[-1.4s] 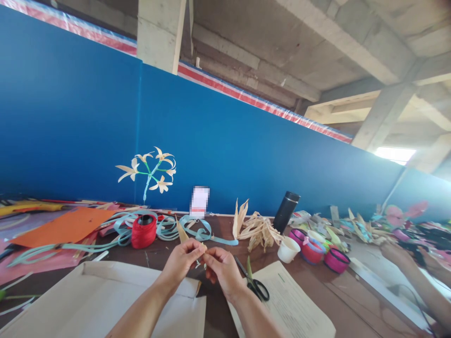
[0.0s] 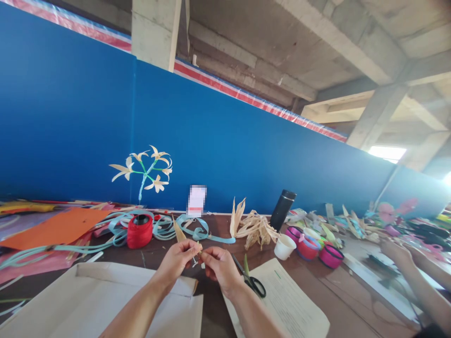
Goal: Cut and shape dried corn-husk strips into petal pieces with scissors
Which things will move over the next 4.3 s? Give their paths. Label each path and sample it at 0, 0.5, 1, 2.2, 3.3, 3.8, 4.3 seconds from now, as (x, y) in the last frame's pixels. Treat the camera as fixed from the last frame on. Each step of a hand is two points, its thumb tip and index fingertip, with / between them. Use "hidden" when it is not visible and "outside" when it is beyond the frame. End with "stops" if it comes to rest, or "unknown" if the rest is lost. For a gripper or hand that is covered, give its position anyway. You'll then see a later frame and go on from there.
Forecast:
right hand: (203, 253)/(201, 261) (202, 254)/(201, 259) (202, 255)/(201, 259) (204, 252)/(203, 252) (204, 253)/(200, 248) (204, 252)/(200, 252) (205, 251)/(202, 254)

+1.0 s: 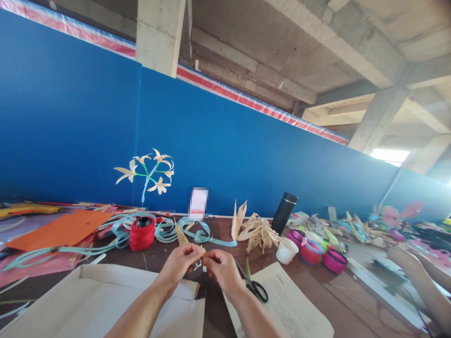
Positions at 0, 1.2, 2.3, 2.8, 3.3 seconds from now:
right hand: (204, 258)/(203, 262) (206, 255)/(204, 255) (206, 256)/(202, 251) (206, 255)/(202, 255) (207, 254)/(204, 257)

